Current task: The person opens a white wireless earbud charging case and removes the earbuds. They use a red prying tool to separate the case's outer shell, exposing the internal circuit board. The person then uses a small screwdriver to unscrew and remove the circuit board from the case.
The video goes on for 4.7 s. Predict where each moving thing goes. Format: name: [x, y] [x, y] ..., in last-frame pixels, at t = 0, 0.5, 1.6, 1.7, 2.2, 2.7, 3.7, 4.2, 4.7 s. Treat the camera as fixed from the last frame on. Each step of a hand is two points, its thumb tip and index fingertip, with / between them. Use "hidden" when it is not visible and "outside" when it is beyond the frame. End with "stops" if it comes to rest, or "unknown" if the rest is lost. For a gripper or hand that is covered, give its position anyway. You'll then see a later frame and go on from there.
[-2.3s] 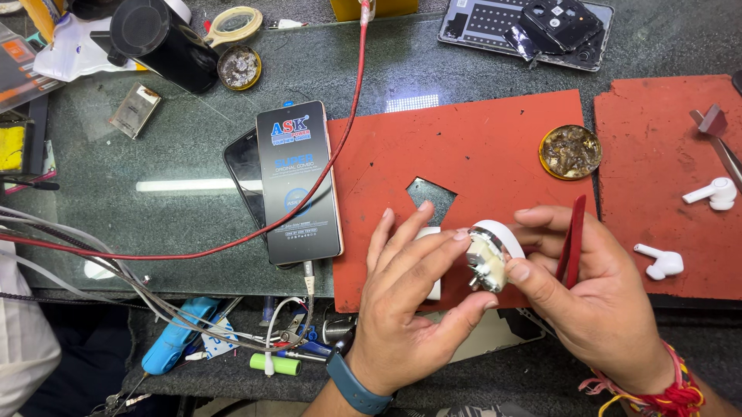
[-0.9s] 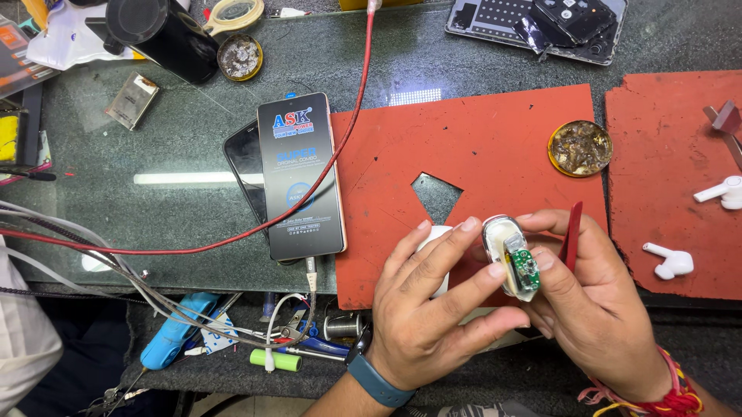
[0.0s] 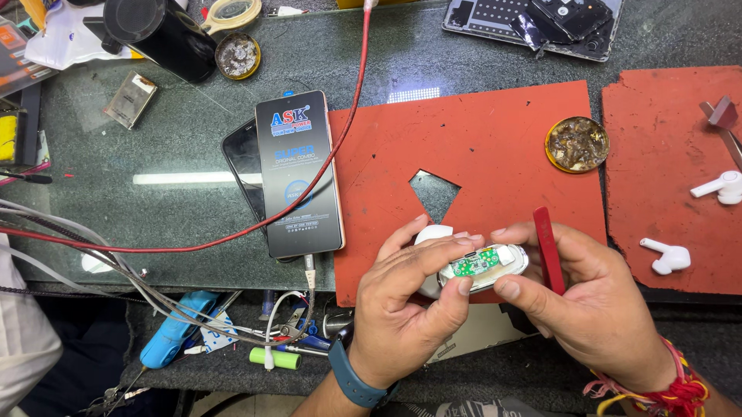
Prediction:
white earbud case body with lid: [487, 269] [481, 266] [488, 287] [486, 276] [485, 274] [481, 279] [472, 295] [476, 271] [489, 265]
small green circuit board: [475, 263] [473, 274] [486, 268] [491, 269] [497, 273] [491, 284] [469, 317] [486, 280] [499, 275]
red tweezers (prying tool): [548, 250] [543, 260] [585, 354] [587, 353] [597, 368] stops
small silver screwdriver: hidden hidden hidden hidden hidden hidden hidden [535, 402] [635, 316]
left hand: [470, 285]/[471, 245] [482, 295]/[472, 252] [485, 287]/[480, 260] [490, 288]/[489, 262] [501, 301]/[487, 261] [487, 309]/[477, 271] [450, 317]/[464, 262] [474, 299]/[471, 251] [493, 295]/[496, 255]
right hand: [505, 284]/[497, 242] [505, 283]/[493, 234] [583, 361]/[574, 335] [589, 362]/[579, 333] [620, 351]/[622, 328] [725, 325]/[734, 317] [445, 328]/[435, 317] [530, 396]/[512, 376] [680, 328]/[705, 313]

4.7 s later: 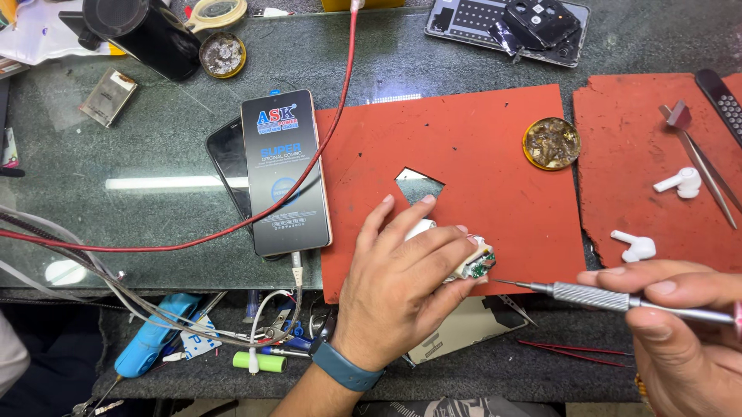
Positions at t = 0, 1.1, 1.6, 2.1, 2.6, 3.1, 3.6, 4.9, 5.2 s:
small silver screwdriver: [603, 300] [577, 290] [576, 280] [552, 276] [551, 274] [590, 262] [584, 248] [573, 281] [573, 280]
right hand: [642, 309]/[663, 294] [596, 313]/[586, 277] [589, 315]/[566, 274] [579, 312]/[554, 262] [585, 305]/[562, 271] [620, 283]/[612, 255] [582, 265]/[586, 233] [590, 301]/[582, 265] [587, 298]/[580, 262]

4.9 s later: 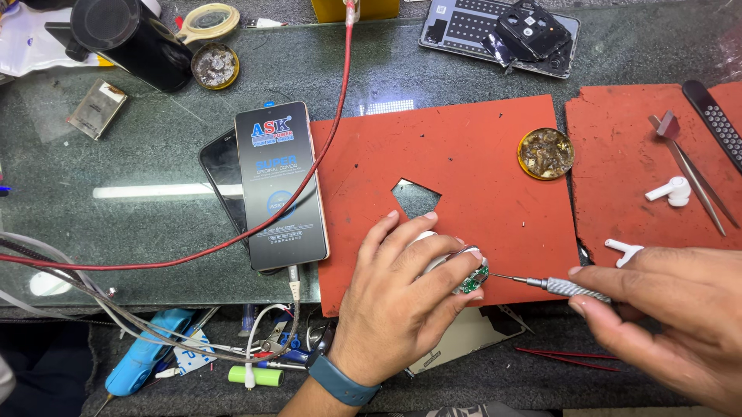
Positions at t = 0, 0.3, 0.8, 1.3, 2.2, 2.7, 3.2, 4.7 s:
small silver screwdriver: [570, 288] [571, 288] [571, 287] [561, 284] [553, 277] [540, 274] [527, 272] [548, 271]
right hand: [587, 309]/[579, 273] [585, 306]/[578, 270] [584, 306]/[577, 271] [575, 308]/[567, 275] [566, 295]/[565, 266] [562, 300]/[550, 261] [561, 311]/[535, 258] [590, 301]/[563, 274]

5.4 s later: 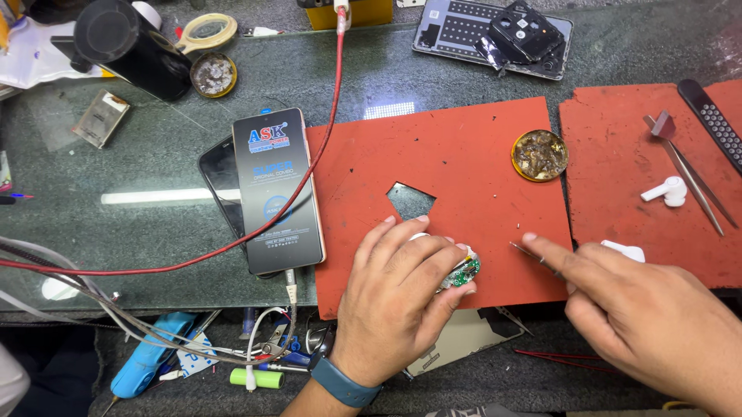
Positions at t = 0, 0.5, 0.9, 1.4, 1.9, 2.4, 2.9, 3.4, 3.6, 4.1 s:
white earbud case body with lid: [459, 265] [460, 276] [469, 279] [468, 281] [463, 286] [457, 284] [462, 276] [466, 277] [463, 276] [470, 272]
white earbud case outer shell: [419, 237] [419, 237] hidden hidden hidden hidden hidden hidden hidden [404, 246]
small green circuit board: [464, 273] [468, 285] [487, 282] [502, 290] [512, 289] [508, 285] [507, 280] stops
small silver screwdriver: [554, 268] [504, 284] [533, 290] [545, 297] [553, 270] [545, 261] [545, 257] [547, 251] [544, 252] [545, 258]
left hand: [467, 292]/[459, 252] [467, 300]/[460, 249] [473, 305]/[470, 263] [472, 305]/[470, 269] [467, 308]/[468, 272] [463, 299]/[462, 260] [458, 278]/[463, 238] [446, 266]/[449, 237] [435, 262]/[438, 236] [399, 256]/[404, 236]
right hand: [579, 299]/[536, 236] [479, 311]/[484, 260] [490, 312]/[505, 260] [509, 316]/[512, 268] [538, 284]/[521, 268] [532, 274]/[521, 267] [533, 270]/[519, 260] [532, 263]/[523, 254] [526, 266]/[520, 252] [525, 270]/[519, 257]

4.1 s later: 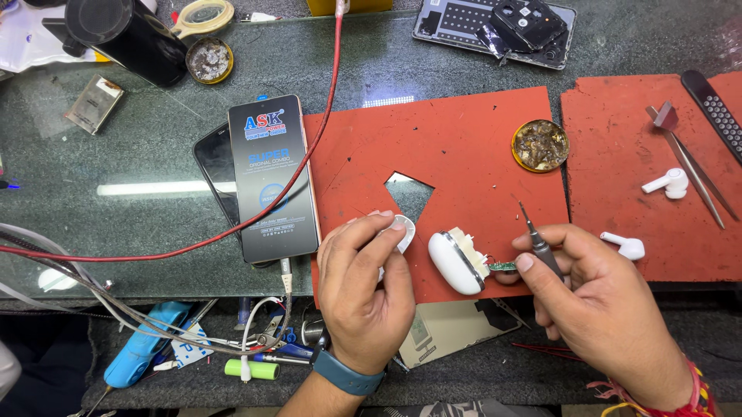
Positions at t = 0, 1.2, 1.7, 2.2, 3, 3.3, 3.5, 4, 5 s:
white earbud case outer shell: [398, 236] [385, 239] hidden hidden hidden hidden [396, 183] stops
small silver screwdriver: [543, 250] [625, 197] [554, 233] [601, 236] [624, 233] [649, 200] [644, 196] [665, 195] [660, 192]
left hand: [393, 247]/[397, 226] [406, 270]/[411, 248] [472, 241]/[473, 207] [463, 189]/[466, 192] [479, 157]/[471, 160] [433, 131]/[443, 119] [433, 147]/[425, 136] [411, 120]/[402, 116] [407, 99]/[413, 94]
right hand: [521, 262]/[516, 250] [654, 202]/[653, 187] [589, 238]/[576, 222] [639, 237]/[627, 220] [666, 235]/[655, 221] [690, 201]/[682, 198] [682, 191]/[675, 195] [706, 197]/[708, 197] [703, 197]/[702, 197]

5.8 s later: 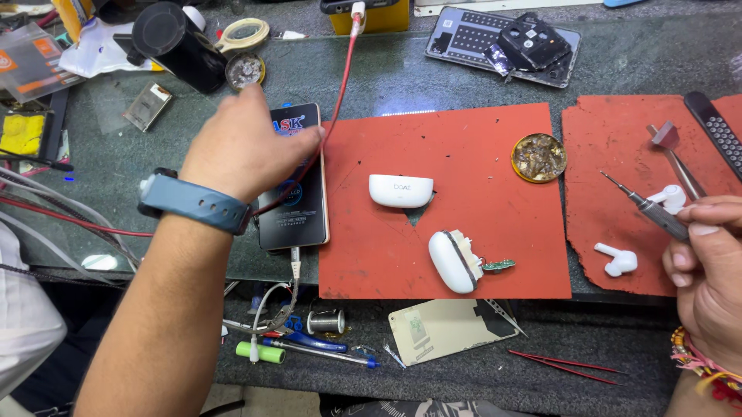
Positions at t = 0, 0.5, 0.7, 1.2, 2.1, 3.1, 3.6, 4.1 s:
small silver screwdriver: [662, 218] [662, 216] [662, 215] [662, 216] [678, 220] stops
smartphone with ASK screen film: [292, 177] [292, 177] [292, 177] [288, 179] [283, 170] [283, 168] [291, 180] [256, 166]
left hand: [314, 135]/[252, 100] [326, 164]/[264, 86] [324, 163]/[265, 86] [321, 146]/[262, 99] [329, 213]/[240, 144] [331, 231]/[235, 154] [332, 244]/[252, 166] [307, 215]/[205, 144]
right hand: [703, 226]/[700, 228] [706, 226]/[700, 226] [705, 223]/[700, 226] [705, 223]/[691, 225] [715, 228]/[707, 236] [702, 235]/[701, 225] [688, 244]/[692, 220] [709, 230]/[703, 225]

